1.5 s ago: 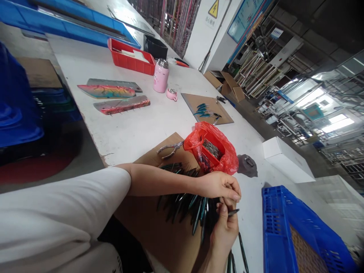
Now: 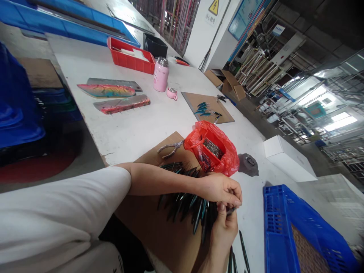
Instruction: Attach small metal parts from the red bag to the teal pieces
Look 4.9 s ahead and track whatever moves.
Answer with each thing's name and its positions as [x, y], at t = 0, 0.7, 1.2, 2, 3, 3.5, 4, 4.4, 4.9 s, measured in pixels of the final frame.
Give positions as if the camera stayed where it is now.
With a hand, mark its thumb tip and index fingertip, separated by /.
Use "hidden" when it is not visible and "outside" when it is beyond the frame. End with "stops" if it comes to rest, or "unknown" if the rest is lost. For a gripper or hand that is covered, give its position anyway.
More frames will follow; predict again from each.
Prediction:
dark teal fishing lure: [244, 252] [244, 252] [244, 252] [244, 252] hidden hidden [233, 223] [230, 208] [228, 206]
left hand: [241, 206]/[239, 204] [238, 206]/[236, 203] [235, 203]/[235, 203] [236, 205]/[231, 203] [220, 145]/[219, 145] unknown

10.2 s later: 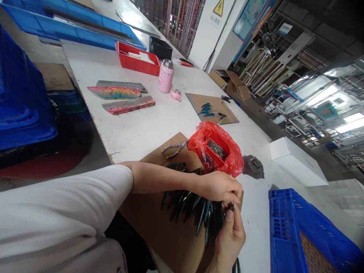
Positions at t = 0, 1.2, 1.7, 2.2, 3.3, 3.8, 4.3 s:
dark teal fishing lure: hidden hidden hidden [246, 214] [230, 201] stops

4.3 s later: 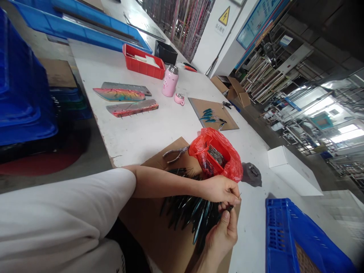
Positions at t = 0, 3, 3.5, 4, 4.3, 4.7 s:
dark teal fishing lure: hidden hidden [208, 258] [211, 247] [215, 265] [214, 258]

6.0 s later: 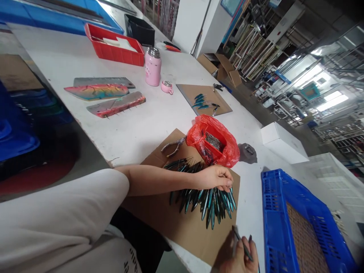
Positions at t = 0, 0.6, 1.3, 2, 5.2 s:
dark teal fishing lure: [242, 243] [241, 227] [222, 196] [222, 197] hidden
left hand: [235, 184]/[231, 184] [237, 184]/[233, 184] [234, 189]/[233, 188] [231, 192]/[233, 190] [236, 165]/[232, 163]
right hand: [241, 240]/[253, 243] [237, 226]/[242, 222] [222, 196]/[228, 191] [222, 197]/[228, 193] [232, 196]/[232, 193]

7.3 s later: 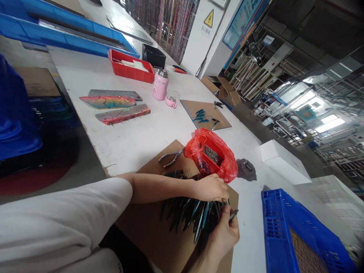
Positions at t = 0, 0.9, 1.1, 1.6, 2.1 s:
left hand: [225, 202]/[222, 200] [243, 205]/[237, 201] [243, 204]/[238, 201] [242, 204]/[237, 200] [237, 208]/[235, 205]

